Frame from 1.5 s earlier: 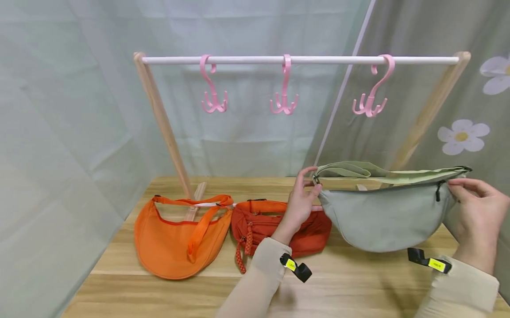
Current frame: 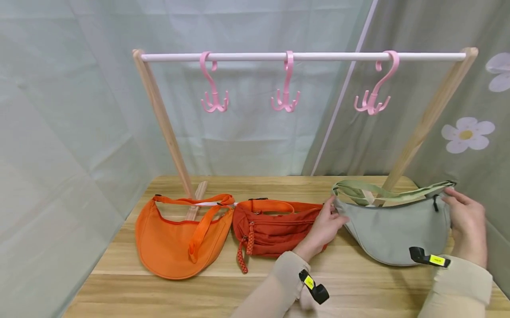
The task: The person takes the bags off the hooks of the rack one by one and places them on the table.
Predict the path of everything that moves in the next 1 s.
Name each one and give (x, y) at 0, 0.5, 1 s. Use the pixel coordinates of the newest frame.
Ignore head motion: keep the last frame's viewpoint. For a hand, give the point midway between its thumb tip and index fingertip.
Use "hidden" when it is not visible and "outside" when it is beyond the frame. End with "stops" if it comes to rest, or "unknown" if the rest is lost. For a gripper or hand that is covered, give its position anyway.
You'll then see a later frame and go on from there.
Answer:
right hand: (442, 190) (431, 196) unknown

